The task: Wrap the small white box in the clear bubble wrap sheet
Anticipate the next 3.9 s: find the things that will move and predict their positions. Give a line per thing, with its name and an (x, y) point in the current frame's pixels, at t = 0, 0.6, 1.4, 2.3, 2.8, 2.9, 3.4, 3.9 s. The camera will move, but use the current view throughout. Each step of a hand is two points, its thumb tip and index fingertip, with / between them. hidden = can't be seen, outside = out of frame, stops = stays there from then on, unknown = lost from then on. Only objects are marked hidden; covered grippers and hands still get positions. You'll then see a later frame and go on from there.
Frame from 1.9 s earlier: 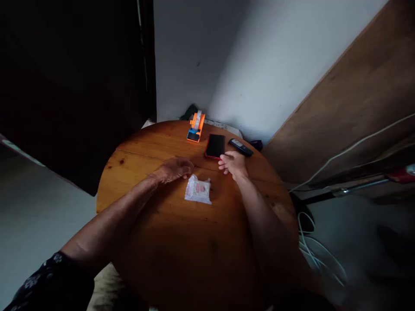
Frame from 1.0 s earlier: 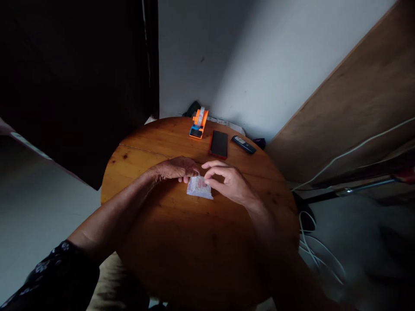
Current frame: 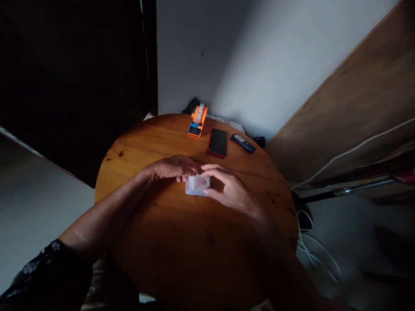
small white box: (199, 184) (199, 184) (200, 184) hidden hidden hidden (210, 213) (210, 213)
clear bubble wrap sheet: (198, 186) (198, 186) (198, 186) (200, 188) (198, 196) (197, 195) (200, 194) (203, 189)
left hand: (196, 174)/(197, 175) (196, 174)/(199, 175) (196, 175)/(200, 176) (209, 164)/(203, 170) (203, 154)/(194, 161) (203, 154)/(195, 160) (202, 171)/(200, 172) (199, 164)/(193, 169)
right hand: (206, 188)/(200, 180) (209, 173)/(208, 176) (206, 175)/(203, 179) (223, 165)/(218, 166) (206, 187)/(205, 192) (201, 190)/(206, 191) (218, 178)/(217, 184) (223, 172)/(220, 178)

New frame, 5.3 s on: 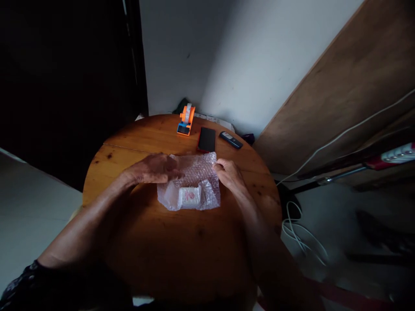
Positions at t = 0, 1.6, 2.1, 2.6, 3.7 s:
small white box: (190, 197) (197, 197) (243, 199) (239, 192) (239, 192)
clear bubble wrap sheet: (189, 181) (186, 196) (182, 200) (178, 204) (180, 195)
right hand: (215, 165)/(214, 172) (196, 199)/(197, 189) (239, 198)/(237, 183) (197, 224)/(189, 210) (202, 190)/(204, 187)

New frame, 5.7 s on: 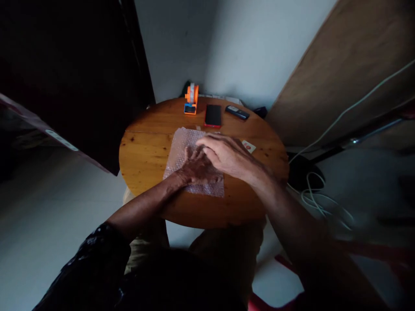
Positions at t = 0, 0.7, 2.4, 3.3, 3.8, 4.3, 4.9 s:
small white box: (248, 147) (248, 147) (192, 160) (192, 164) (194, 162) stops
clear bubble wrap sheet: (194, 162) (194, 162) (194, 162) (192, 164) (196, 166) (196, 153) (196, 152)
left hand: (217, 177)/(215, 155) (205, 175)/(207, 155) unknown
right hand: (207, 152)/(193, 152) (229, 149)/(227, 136) (196, 168)/(192, 153) (197, 162)/(194, 152) (204, 149)/(197, 152) (207, 145)/(197, 150) (202, 158)/(205, 157)

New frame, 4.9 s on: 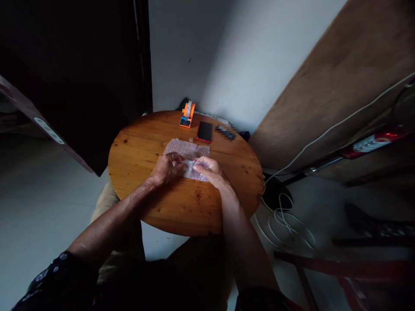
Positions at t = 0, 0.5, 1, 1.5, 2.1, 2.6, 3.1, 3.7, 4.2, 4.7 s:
clear bubble wrap sheet: (188, 161) (189, 162) (190, 163) (189, 159) (184, 158) (185, 158) (191, 158) (195, 156) (194, 157) (196, 163)
left hand: (186, 164)/(181, 166) (185, 165)/(182, 166) (184, 164)/(184, 165) (184, 161)/(184, 162) (167, 164)/(161, 163) (171, 166)/(166, 166) (179, 162)/(176, 162) (186, 165)/(183, 164) (186, 169)/(187, 169) (186, 169)/(193, 166)
right hand: (193, 166)/(195, 166) (195, 166)/(196, 167) (197, 164)/(196, 160) (181, 173)/(182, 171) (180, 173)/(178, 167) (180, 172)/(179, 168) (180, 172)/(179, 168) (182, 172)/(183, 162) (191, 171)/(186, 163) (205, 160)/(202, 157)

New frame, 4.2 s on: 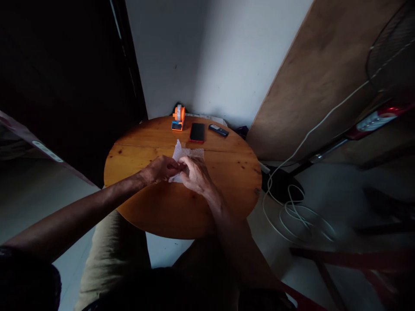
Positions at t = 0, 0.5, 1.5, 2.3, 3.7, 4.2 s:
left hand: (178, 171)/(180, 172) (179, 172)/(185, 168) (178, 173)/(187, 166) (181, 173)/(189, 175) (177, 172)/(180, 167) (182, 168)/(179, 166)
right hand: (183, 173)/(177, 166) (196, 161)/(193, 158) (195, 170)/(206, 164) (189, 166)/(190, 169) (182, 173)/(179, 170) (178, 176)/(178, 172)

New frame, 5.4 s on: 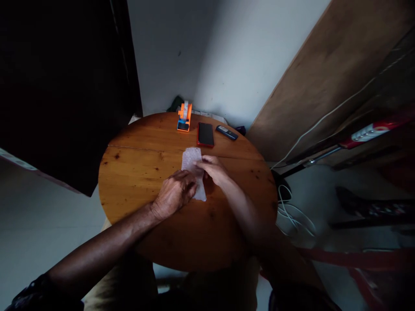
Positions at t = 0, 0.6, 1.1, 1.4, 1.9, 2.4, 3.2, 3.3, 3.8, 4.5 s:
small white box: hidden hidden hidden hidden (192, 196) (189, 194) (190, 195) (190, 195) (188, 192) (187, 182)
clear bubble wrap sheet: (193, 171) (194, 182) (195, 196) (195, 194) (192, 187) (190, 186) (190, 188) (191, 188) (188, 188) (186, 181)
left hand: (194, 185)/(196, 186) (191, 184)/(182, 170) (187, 196)/(194, 184) (186, 197)/(194, 181) (192, 185)/(191, 180) (187, 181)/(186, 180) (191, 203)/(197, 176) (191, 199)/(196, 176) (190, 195)/(191, 182) (188, 174)/(186, 171)
right hand: (192, 162)/(196, 163) (196, 179)/(193, 177) (196, 204)/(192, 192) (200, 198)/(192, 189) (196, 181)/(192, 183) (194, 174)/(190, 175) (193, 185)/(192, 168) (194, 184)/(193, 168) (192, 173)/(190, 164) (192, 168)/(185, 160)

